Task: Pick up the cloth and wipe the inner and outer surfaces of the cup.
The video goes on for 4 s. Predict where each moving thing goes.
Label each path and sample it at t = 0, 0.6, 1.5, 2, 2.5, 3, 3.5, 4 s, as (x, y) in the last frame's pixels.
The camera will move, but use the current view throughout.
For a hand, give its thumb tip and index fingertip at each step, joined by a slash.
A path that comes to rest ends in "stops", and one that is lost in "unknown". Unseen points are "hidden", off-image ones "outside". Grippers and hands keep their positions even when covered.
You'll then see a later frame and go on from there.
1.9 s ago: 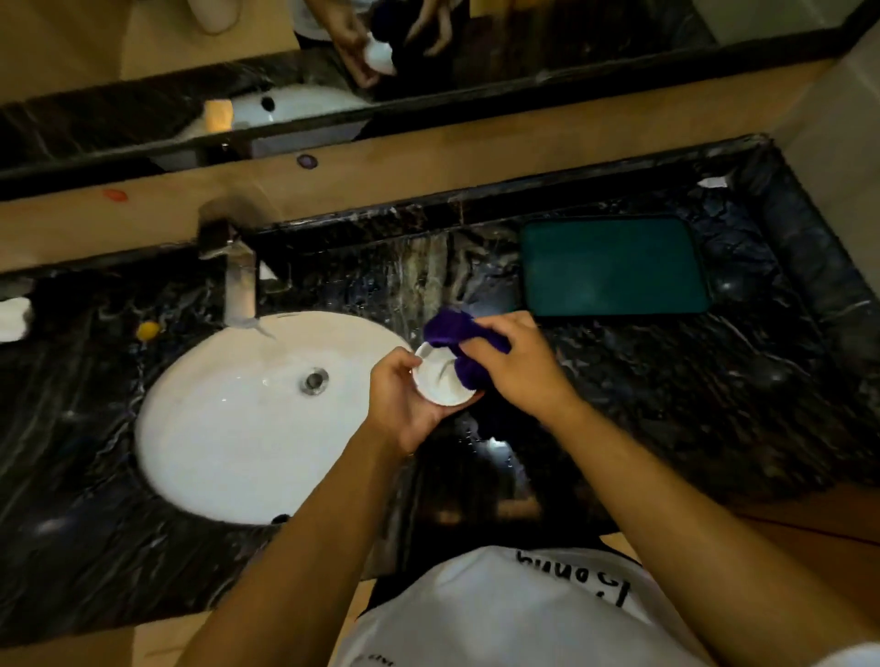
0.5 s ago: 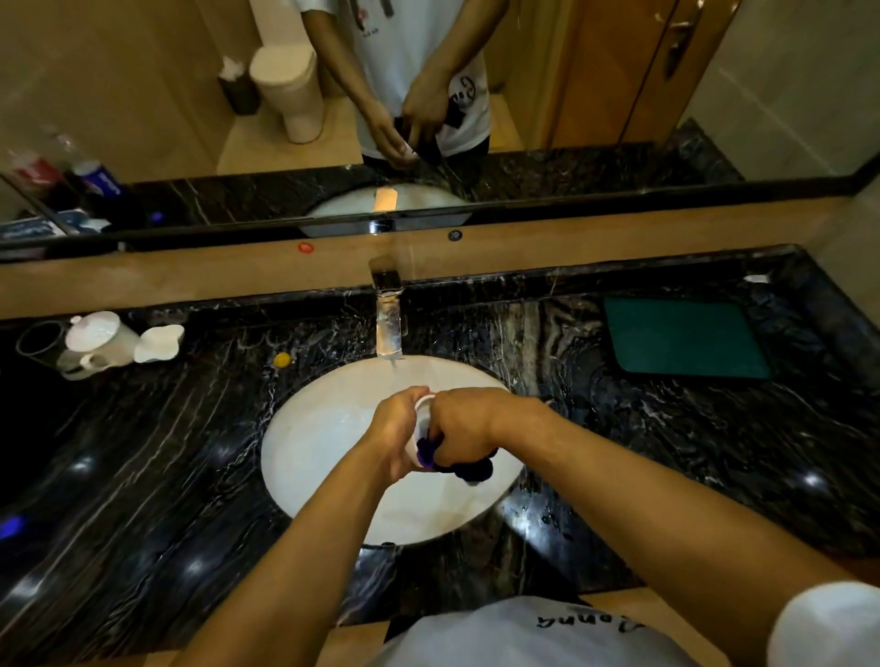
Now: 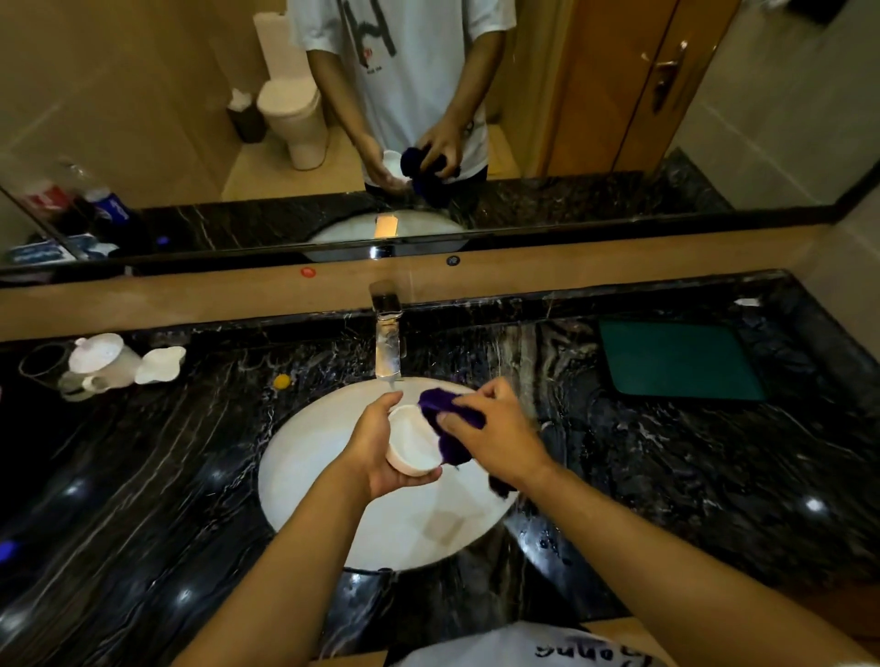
small white cup: (413, 440) (437, 450) (433, 402) (430, 429) (427, 428) (374, 438) (353, 428) (399, 423)
purple cloth: (452, 424) (469, 484) (452, 485) (462, 489) (451, 491) (417, 384) (423, 398) (436, 481)
left hand: (405, 396)/(435, 419) (454, 400)/(456, 418) (418, 394)/(427, 386) (432, 429)/(434, 420) (416, 421)/(414, 418) (367, 435)/(358, 430) (345, 426)/(342, 422) (381, 421)/(391, 417)
right hand: (441, 416)/(448, 409) (434, 471)/(451, 410) (416, 429)/(428, 438) (435, 444)/(455, 454) (418, 456)/(436, 454) (388, 369)/(392, 288) (387, 384)/(389, 312) (389, 461)/(407, 446)

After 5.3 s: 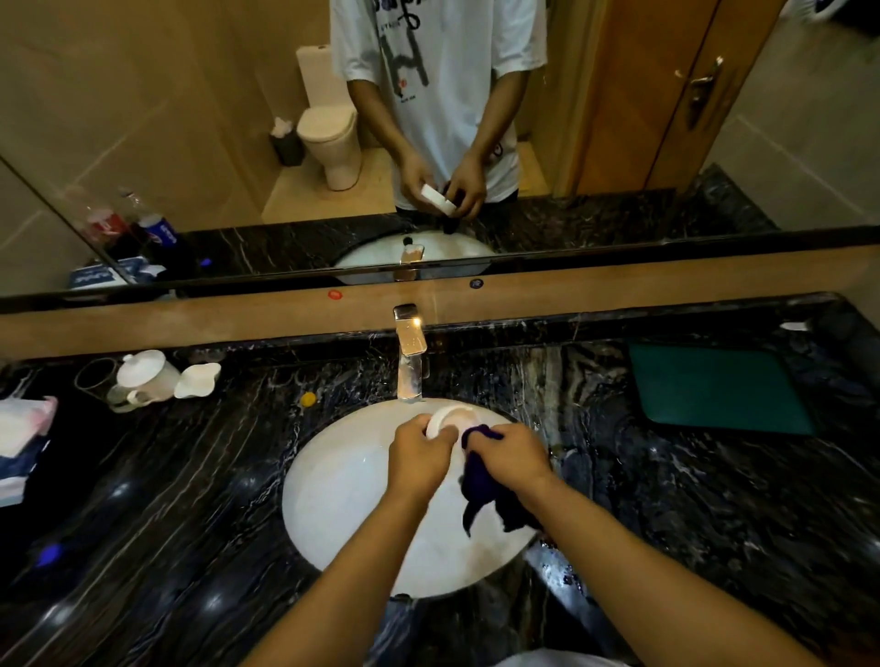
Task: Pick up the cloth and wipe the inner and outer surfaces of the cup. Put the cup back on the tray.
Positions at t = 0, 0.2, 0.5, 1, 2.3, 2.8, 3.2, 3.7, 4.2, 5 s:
small white cup: (454, 425) (454, 419) (453, 451) (460, 439) (471, 417) (490, 421) (514, 403) (594, 424) (696, 417) (693, 377)
purple cloth: (487, 488) (479, 503) (479, 450) (482, 433) (500, 387) (526, 423) (552, 413) (629, 460) (797, 412) (766, 379)
left hand: (451, 426)/(454, 427) (452, 415)/(454, 411) (458, 462)/(462, 462) (454, 413)/(462, 417) (466, 406)/(494, 463) (477, 384)/(469, 426) (500, 395)/(500, 438) (584, 422)/(596, 440) (687, 396)/(685, 401) (687, 365)/(687, 368)
right hand: (463, 441)/(468, 455) (461, 442)/(467, 459) (462, 454)/(460, 434) (475, 399)/(467, 392) (472, 410)/(499, 375) (510, 412)/(508, 393) (536, 428)/(537, 395) (602, 454)/(632, 444) (829, 404)/(826, 377) (733, 372)/(720, 365)

